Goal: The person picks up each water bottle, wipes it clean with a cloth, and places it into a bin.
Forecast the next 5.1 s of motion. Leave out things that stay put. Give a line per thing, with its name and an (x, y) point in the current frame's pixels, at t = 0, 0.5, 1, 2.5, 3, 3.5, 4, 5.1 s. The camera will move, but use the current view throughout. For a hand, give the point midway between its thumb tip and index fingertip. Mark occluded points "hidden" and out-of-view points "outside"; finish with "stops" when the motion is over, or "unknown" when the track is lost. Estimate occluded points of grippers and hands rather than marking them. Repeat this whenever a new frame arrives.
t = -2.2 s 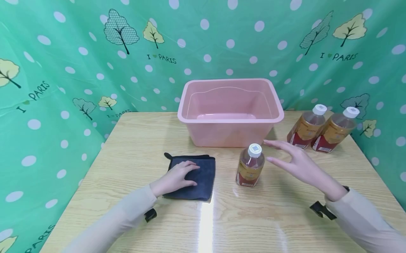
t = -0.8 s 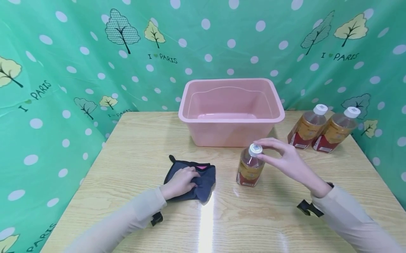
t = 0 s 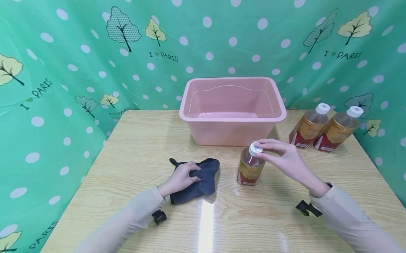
dark gray cloth: (197, 180) (204, 176) (213, 173) (232, 169) (231, 171) (229, 174) (227, 176) (225, 177)
left hand: (199, 177) (204, 169) (211, 165) (231, 163) (231, 165) (229, 168) (229, 169) (229, 172)

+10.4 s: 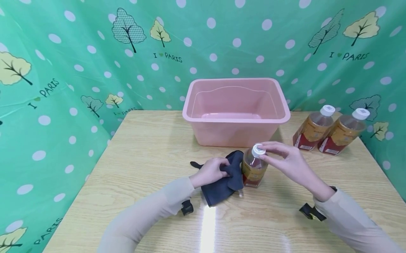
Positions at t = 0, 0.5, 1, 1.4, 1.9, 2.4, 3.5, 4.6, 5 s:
dark gray cloth: (224, 179) (220, 177) (217, 178) (215, 178) (215, 177) (215, 178) (223, 173) (234, 170) (231, 176)
left hand: (228, 173) (221, 171) (216, 172) (215, 172) (214, 172) (214, 172) (222, 167) (232, 164) (230, 170)

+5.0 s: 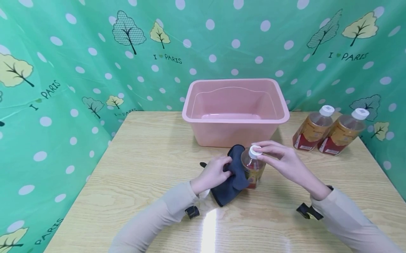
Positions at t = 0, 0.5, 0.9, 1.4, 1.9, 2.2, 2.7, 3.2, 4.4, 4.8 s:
dark gray cloth: (231, 176) (227, 182) (226, 183) (230, 174) (234, 168) (234, 168) (235, 168) (232, 173) (227, 180) (231, 172)
left hand: (229, 171) (228, 174) (227, 175) (229, 168) (231, 162) (231, 162) (230, 163) (230, 166) (228, 172) (229, 166)

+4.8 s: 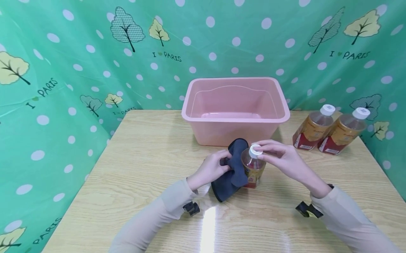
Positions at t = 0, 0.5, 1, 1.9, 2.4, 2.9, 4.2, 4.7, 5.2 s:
dark gray cloth: (231, 171) (233, 169) (232, 172) (227, 179) (225, 181) (222, 180) (214, 178) stops
left hand: (229, 165) (230, 163) (230, 166) (228, 172) (227, 174) (225, 173) (214, 172) stops

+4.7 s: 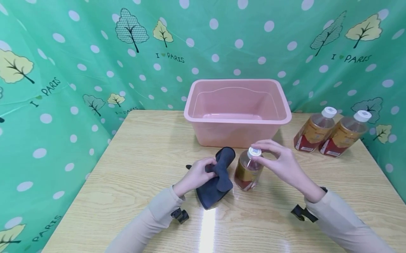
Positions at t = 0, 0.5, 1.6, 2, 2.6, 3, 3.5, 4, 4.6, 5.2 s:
dark gray cloth: (216, 179) (217, 179) (229, 171) (230, 171) (228, 176) (224, 181) (222, 182) (225, 176) (228, 169) (228, 172)
left hand: (215, 172) (216, 172) (225, 163) (228, 163) (226, 169) (224, 173) (223, 174) (224, 170) (225, 163) (226, 165)

